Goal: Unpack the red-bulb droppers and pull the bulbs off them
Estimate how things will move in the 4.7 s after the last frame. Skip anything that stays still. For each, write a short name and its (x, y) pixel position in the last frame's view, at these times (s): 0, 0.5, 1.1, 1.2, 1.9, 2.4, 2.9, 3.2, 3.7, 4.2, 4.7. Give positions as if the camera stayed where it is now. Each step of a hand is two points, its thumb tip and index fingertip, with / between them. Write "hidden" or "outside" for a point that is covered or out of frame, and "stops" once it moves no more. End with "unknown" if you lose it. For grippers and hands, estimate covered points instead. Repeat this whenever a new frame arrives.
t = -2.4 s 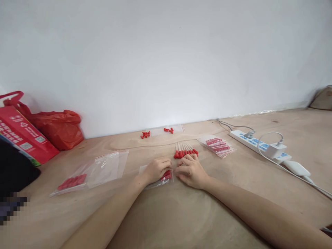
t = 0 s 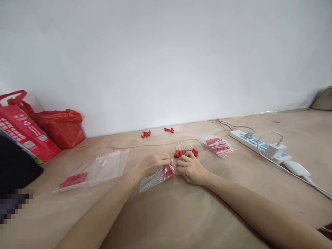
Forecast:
clear zip bag: (158, 176) (161, 175) (160, 177) (160, 177) (159, 179) (160, 180) (157, 180) (149, 182) (142, 187) stops
bunch of red-bulb droppers: hidden hidden hidden hidden (171, 173) (174, 173) (181, 171) (188, 159) (169, 149) (169, 154) (170, 154)
bunch of red-bulb droppers: hidden hidden hidden hidden hidden hidden (159, 173) (152, 174) (146, 178) stops
right hand: (178, 169)/(178, 173) (180, 172)/(177, 173) (172, 183)/(170, 171) (171, 182)/(170, 172) (173, 183)/(173, 175) (176, 182)/(177, 177) (182, 178)/(181, 172) (190, 161)/(189, 157) (172, 149)/(168, 149) (173, 155)/(176, 149) (179, 158)/(177, 153)

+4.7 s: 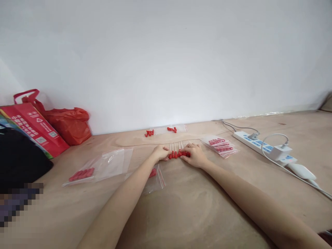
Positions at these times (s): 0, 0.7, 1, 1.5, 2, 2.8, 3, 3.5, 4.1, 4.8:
clear zip bag: (151, 181) (151, 181) (148, 181) (158, 177) (158, 180) (152, 179) (153, 180) (150, 181) (147, 187) (109, 164)
bunch of red-bulb droppers: (151, 174) (151, 174) (149, 175) (163, 174) (165, 179) (186, 156) (195, 141) (188, 151) stops
left hand: (174, 152)/(171, 151) (161, 154)/(161, 153) (146, 182)/(149, 173) (159, 185)/(162, 172) (158, 187)/(161, 173) (152, 186)/(162, 177) (152, 186)/(162, 180) (165, 189)/(171, 176) (144, 176)/(141, 165) (104, 159)/(102, 159)
right hand: (182, 157)/(180, 152) (183, 155)/(182, 152) (170, 173)/(169, 172) (168, 177)/(167, 170) (169, 187)/(171, 176) (192, 154)/(190, 151) (200, 141)/(199, 138) (192, 151)/(184, 149) (189, 154)/(189, 147) (192, 148)/(193, 152)

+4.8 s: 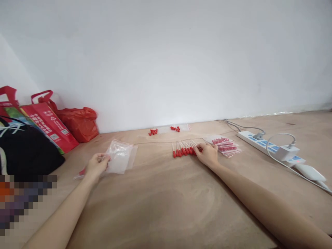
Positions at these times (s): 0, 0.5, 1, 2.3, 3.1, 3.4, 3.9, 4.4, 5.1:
clear zip bag: (116, 157) (105, 163) stops
clear zip bag: (82, 173) (93, 168) (103, 148) (162, 172) (166, 175) (167, 176) (166, 178) stops
left hand: (111, 155)/(108, 155) (99, 162)/(87, 165) (111, 152)/(109, 149) (153, 169)/(156, 160) (176, 187)/(179, 170) (173, 172)/(178, 168) (178, 169)/(180, 174) (178, 170)/(179, 174) (178, 172)/(179, 176)
right hand: (195, 147)/(196, 150) (194, 147)/(194, 149) (187, 156)/(186, 157) (180, 163)/(180, 165) (179, 184)/(183, 182) (181, 178)/(184, 181) (181, 178)/(185, 181) (183, 180)/(183, 181) (183, 175)/(184, 178)

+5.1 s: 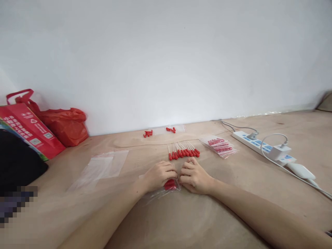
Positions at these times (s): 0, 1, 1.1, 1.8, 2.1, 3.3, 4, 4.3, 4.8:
clear zip bag: (161, 187) (161, 187) (161, 186) (162, 180) (162, 181) stops
bunch of red-bulb droppers: hidden hidden hidden hidden (167, 175) (175, 172) (188, 160) (192, 145) (173, 152)
left hand: (175, 177)/(175, 181) (173, 175)/(172, 181) (171, 172)/(173, 178) (158, 189)/(162, 178) (158, 186)/(163, 177) (155, 184)/(159, 177) (152, 189)/(158, 180) stops
right hand: (180, 180)/(181, 183) (180, 181)/(182, 184) (180, 183)/(182, 183) (174, 184)/(172, 180) (173, 189)/(172, 174) (177, 178)/(179, 171) (189, 159)/(191, 157) (196, 144)/(195, 141) (174, 153)/(168, 151)

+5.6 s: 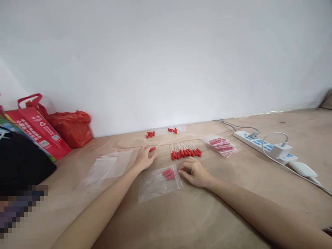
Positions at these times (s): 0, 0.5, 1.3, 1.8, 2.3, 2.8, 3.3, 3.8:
clear zip bag: (160, 183) (160, 183) (164, 182) (164, 182) (164, 182) (163, 182) (152, 183) (149, 187)
red-bulb dropper: (153, 149) (164, 149) (170, 155) stops
bunch of red-bulb droppers: (166, 175) (166, 175) (167, 174) (169, 176) (178, 176) (185, 176) (187, 172) (189, 165)
left hand: (155, 155)/(154, 149) (164, 152)/(163, 149) (163, 172)/(165, 168) (162, 185)/(165, 172) (163, 189)/(166, 173) (161, 190)/(164, 176) (149, 191)/(150, 178) (154, 179)/(152, 177)
right hand: (181, 173)/(182, 175) (180, 174)/(181, 176) (178, 175)/(176, 176) (172, 185)/(175, 176) (179, 188)/(179, 179) (191, 186)/(185, 174) (193, 182)/(189, 172) (192, 171)/(191, 165)

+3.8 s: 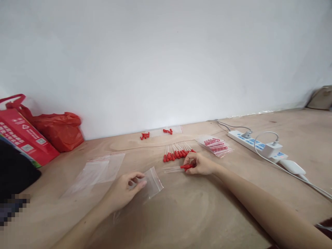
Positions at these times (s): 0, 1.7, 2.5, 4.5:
clear zip bag: (142, 192) (138, 191) (138, 191) (83, 184)
bunch of red-bulb droppers: (183, 167) (163, 155) stops
left hand: (147, 183)/(146, 180) (165, 152)/(160, 154) (164, 156)/(160, 156) (84, 172)/(78, 175)
right hand: (187, 174)/(186, 167) (181, 172)/(176, 168) (180, 175)/(177, 173) (207, 145)/(208, 142)

